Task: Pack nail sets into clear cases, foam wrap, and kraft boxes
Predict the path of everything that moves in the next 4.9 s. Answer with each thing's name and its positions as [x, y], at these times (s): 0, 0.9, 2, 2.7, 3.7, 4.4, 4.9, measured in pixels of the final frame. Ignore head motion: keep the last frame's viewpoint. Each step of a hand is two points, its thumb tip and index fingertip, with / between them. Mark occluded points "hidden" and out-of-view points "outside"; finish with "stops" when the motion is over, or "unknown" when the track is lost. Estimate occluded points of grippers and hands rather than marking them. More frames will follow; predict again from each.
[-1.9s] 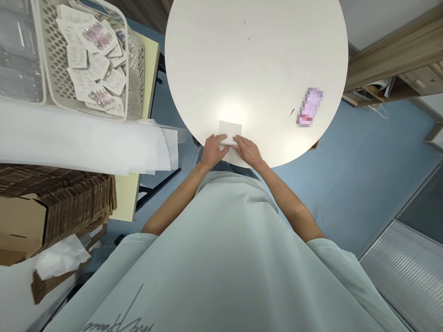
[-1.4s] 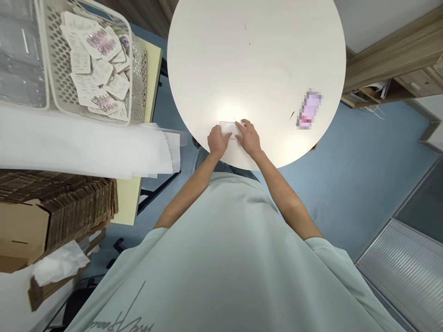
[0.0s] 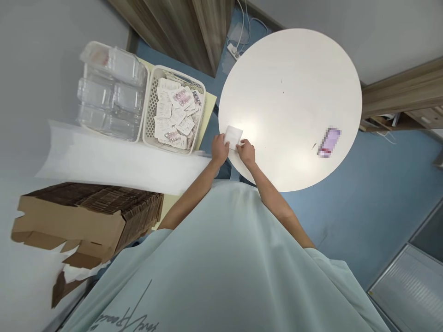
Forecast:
small kraft cardboard box: [68, 229] [68, 229] [82, 212] [60, 225] [213, 173] [273, 151] [273, 152]
left hand: [227, 142]/[227, 136] [208, 194]/[208, 189] [116, 228]/[128, 221] [77, 265]/[87, 247] [213, 220]/[233, 209] [266, 176]/[276, 173] [256, 173]/[259, 160]
right hand: [238, 145]/[239, 143] [242, 178]/[239, 178] [137, 231]/[132, 220] [149, 221]/[146, 211] [261, 201]/[266, 200] [293, 171]/[293, 172] [291, 164]/[296, 152]

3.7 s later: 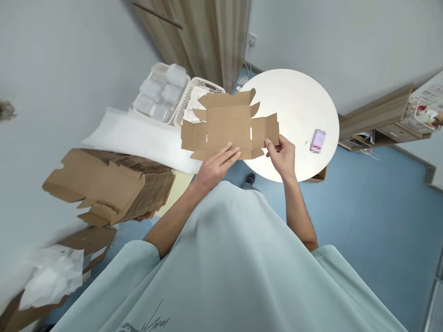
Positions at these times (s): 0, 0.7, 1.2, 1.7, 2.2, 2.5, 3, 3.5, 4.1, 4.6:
small kraft cardboard box: [228, 127] [278, 144] stops
left hand: [227, 160]/[242, 153] [267, 165]/[275, 164] [258, 165]/[260, 155] [257, 161]/[261, 157] [258, 158]/[260, 149] [259, 156]/[261, 152] [253, 155]/[253, 154] [264, 156]/[262, 152] [260, 155]/[258, 157] [260, 155]/[258, 157]
right hand: [264, 137]/[268, 146] [290, 160]/[291, 162] [288, 154]/[292, 147] [272, 155]/[281, 141] [270, 166]/[282, 145] [272, 164]/[281, 145] [272, 164]/[281, 145] [270, 164]/[280, 145] [269, 167]/[279, 146] [284, 158]/[294, 150]

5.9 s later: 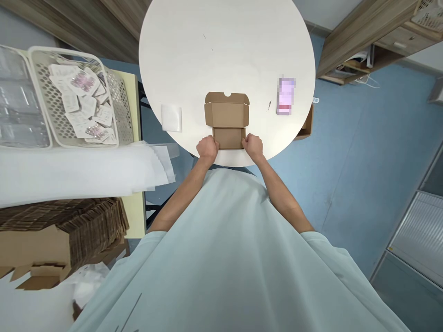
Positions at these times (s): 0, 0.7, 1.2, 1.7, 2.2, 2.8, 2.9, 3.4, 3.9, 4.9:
white foam-wrapped packet: [172, 118] [172, 118] [172, 118] [172, 119] [175, 119] [208, 133] [213, 133] [224, 129] [223, 130] [226, 123]
small kraft cardboard box: [228, 125] [228, 120] [223, 116] [223, 112] [223, 112] [223, 112] [223, 112] [223, 112] [223, 112] [226, 107]
left hand: [213, 142]/[214, 144] [210, 138]/[212, 140] [211, 135]/[209, 137] [175, 123]/[162, 115] [176, 123]/[168, 118] [208, 140]/[195, 137] [213, 140]/[202, 136] [217, 132]/[215, 127] [217, 132]/[219, 127] [215, 99]/[202, 85]
right hand: [245, 140]/[244, 144] [246, 137]/[245, 140] [241, 132]/[241, 136] [241, 136]/[241, 144] [229, 137]/[230, 145] [206, 142]/[209, 130] [211, 139]/[212, 132] [226, 131]/[227, 129] [226, 132]/[227, 132] [241, 93]/[249, 89]

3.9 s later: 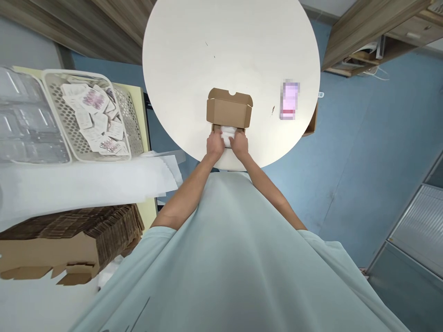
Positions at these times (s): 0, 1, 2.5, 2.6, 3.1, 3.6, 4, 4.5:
small kraft cardboard box: [229, 117] [231, 117] [231, 133] stops
left hand: [221, 139]/[223, 133] [220, 108]/[207, 93] [218, 149]/[220, 141] [219, 149]/[220, 140] [218, 148]/[219, 139] [214, 139]/[216, 135] [216, 141]/[217, 138] [215, 142]/[216, 137]
right hand: [231, 137]/[231, 137] [245, 104]/[252, 95] [246, 145]/[243, 142] stops

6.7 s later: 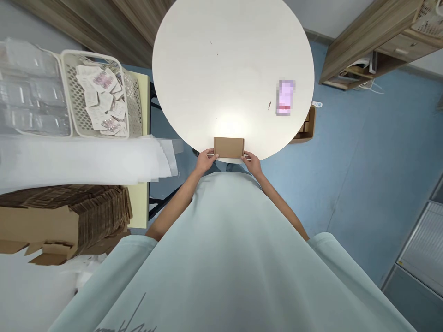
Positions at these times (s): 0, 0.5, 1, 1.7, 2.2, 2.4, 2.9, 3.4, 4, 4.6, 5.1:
small kraft cardboard box: [228, 148] [234, 143] [232, 157] [255, 189] [315, 190] [325, 189] [338, 167] [341, 138] [317, 133] [302, 134] [297, 134]
left hand: [218, 155]/[216, 150] [224, 149]/[218, 146] [213, 169]/[208, 158] [238, 204]/[234, 189] [306, 195]/[294, 184] [319, 191]/[308, 182] [334, 159]/[323, 153] [338, 145]/[326, 140] [314, 138]/[312, 138] [302, 139]/[300, 137] [295, 139]/[293, 138]
right hand: [239, 154]/[241, 152] [247, 151]/[251, 152] [248, 174]/[254, 161] [271, 207]/[273, 194] [330, 211]/[326, 202] [339, 209]/[334, 194] [360, 180]/[352, 178] [353, 144]/[350, 148] [322, 133]/[322, 136] [305, 133]/[304, 137] [300, 133]/[299, 137]

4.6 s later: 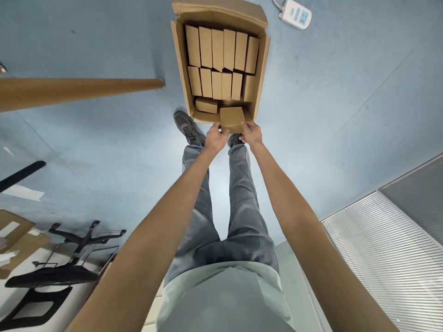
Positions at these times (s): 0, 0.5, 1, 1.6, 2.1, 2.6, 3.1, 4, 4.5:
small kraft cardboard box: [232, 118] [231, 111] [231, 108] [231, 108] [231, 108] hidden hidden hidden hidden
left hand: [229, 130]/[227, 124] [223, 122]/[223, 118] [224, 126]/[224, 122] [193, 197]/[199, 182] unknown
right hand: [238, 117]/[240, 124] [235, 110]/[236, 116] [234, 115]/[234, 118] [243, 177]/[238, 176] unknown

